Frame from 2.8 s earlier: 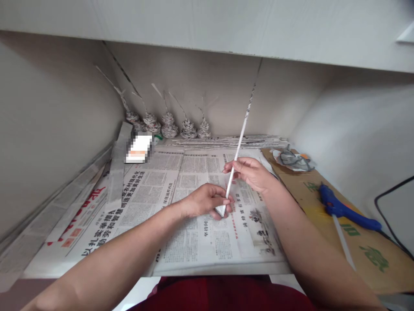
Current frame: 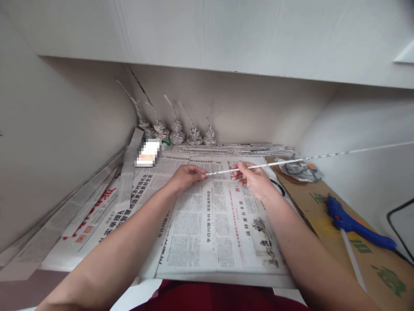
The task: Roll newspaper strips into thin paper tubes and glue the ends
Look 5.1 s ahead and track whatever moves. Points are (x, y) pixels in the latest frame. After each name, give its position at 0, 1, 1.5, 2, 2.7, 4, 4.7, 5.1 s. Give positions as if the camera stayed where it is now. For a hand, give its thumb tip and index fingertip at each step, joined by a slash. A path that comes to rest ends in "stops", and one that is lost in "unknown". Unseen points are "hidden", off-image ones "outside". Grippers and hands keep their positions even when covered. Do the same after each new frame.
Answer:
thin rolled newspaper tube: (285, 162) (265, 177) (253, 179) (241, 192) (220, 216) (219, 219) (209, 216) (207, 227)
left hand: (209, 177)/(206, 173) (190, 158)/(190, 157) (170, 152)/(171, 152) unknown
right hand: (239, 163)/(234, 168) (228, 169)/(221, 171) (214, 180)/(204, 185) (226, 178)/(225, 165) (227, 216)/(226, 230) (213, 212)/(214, 227) (206, 212)/(207, 226) (209, 216)/(215, 238)

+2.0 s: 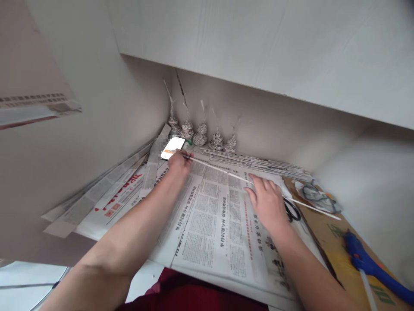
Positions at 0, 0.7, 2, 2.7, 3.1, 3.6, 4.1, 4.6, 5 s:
thin rolled newspaper tube: (261, 206) (240, 224) (238, 227) (228, 222) (226, 232) (229, 218) (226, 231) (231, 214) (228, 226)
right hand: (248, 188)/(248, 176) (248, 225)/(243, 240) (235, 218)/(232, 233) (227, 217)/(225, 231) (231, 222)/(234, 245) (225, 213)/(226, 225) (227, 222)/(228, 242) (228, 210)/(230, 220) (230, 215)/(229, 233)

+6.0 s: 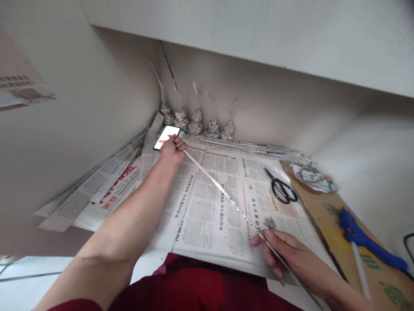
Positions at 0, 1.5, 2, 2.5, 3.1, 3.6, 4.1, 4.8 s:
left hand: (174, 134)/(174, 137) (172, 135)/(175, 138) (172, 133)/(172, 137) (178, 137)/(180, 140) (189, 142)/(193, 145) (192, 140)/(195, 144) (194, 141)/(200, 147) (205, 145)/(208, 150)
right hand: (265, 229)/(256, 245) (254, 215)/(251, 210) (273, 229)/(274, 252) (245, 210)/(242, 216) (228, 199)/(230, 203) (227, 198)/(224, 210) (224, 190)/(222, 201) (222, 182)/(224, 193)

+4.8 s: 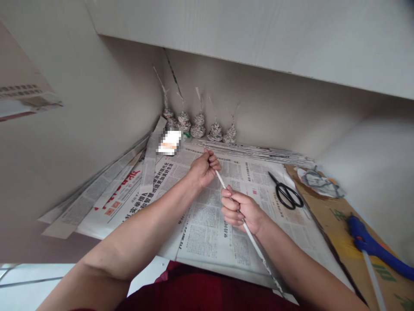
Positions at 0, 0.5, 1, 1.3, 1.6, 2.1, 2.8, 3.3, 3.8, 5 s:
thin rolled newspaper tube: (245, 225) (249, 223) (254, 224) (254, 224) (259, 229) (254, 224) (256, 225) (255, 224) stops
left hand: (208, 149)/(211, 154) (218, 154)/(222, 158) (218, 156)/(223, 160) (219, 154)/(223, 160) (220, 157)/(226, 161) (225, 162)/(229, 163) (230, 169)/(235, 169) (228, 166)/(232, 166) stops
right hand: (226, 188)/(228, 198) (229, 182)/(228, 193) (228, 187)/(230, 193) (233, 184)/(233, 195) (227, 189)/(232, 195) (231, 181)/(230, 190) (237, 184)/(235, 193) (237, 185)/(233, 196) (238, 186)/(239, 196) (240, 183)/(236, 196)

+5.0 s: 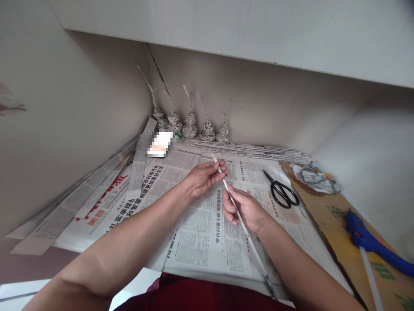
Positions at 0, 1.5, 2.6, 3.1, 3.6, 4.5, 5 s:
thin rolled newspaper tube: (245, 226) (249, 238) (251, 246) (251, 250) stops
blue hot glue gun: (365, 238) (365, 238) (366, 238) (318, 220) (279, 216) (276, 221) (278, 224)
left hand: (219, 166)/(224, 164) (239, 188)/(237, 185) (236, 187)/(231, 180) (240, 189)/(237, 183) (244, 194)/(242, 186) (246, 196)/(243, 187) (247, 196)/(243, 187)
right hand: (230, 185)/(227, 198) (238, 180)/(238, 182) (372, 250)/(371, 235) (303, 232)/(294, 220) (275, 228)/(269, 220) (274, 231)/(271, 224) (277, 235)/(274, 226)

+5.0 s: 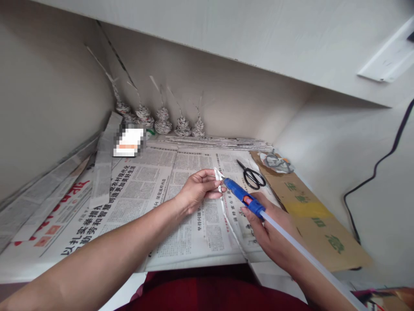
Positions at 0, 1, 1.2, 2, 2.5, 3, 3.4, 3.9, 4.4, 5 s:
thin rolled newspaper tube: (231, 230) (232, 231) (232, 230) (235, 229) (235, 229) (233, 223) (232, 226) (238, 217) stops
blue hot glue gun: (246, 200) (246, 200) (250, 199) (283, 197) (299, 193) (297, 190) (297, 190) (297, 190) (297, 190) hidden
left hand: (222, 183)/(219, 175) (222, 184)/(220, 176) (223, 183)/(220, 175) (222, 182)/(217, 178) (219, 180)/(217, 177) (217, 178)/(216, 174) stops
right hand: (248, 210)/(246, 204) (250, 210)/(250, 209) (254, 212)/(251, 206) (287, 204)/(281, 195) (314, 204)/(296, 188) (266, 199)/(261, 193) (221, 204)/(224, 213) (224, 200)/(227, 208) (226, 194)/(224, 208) unknown

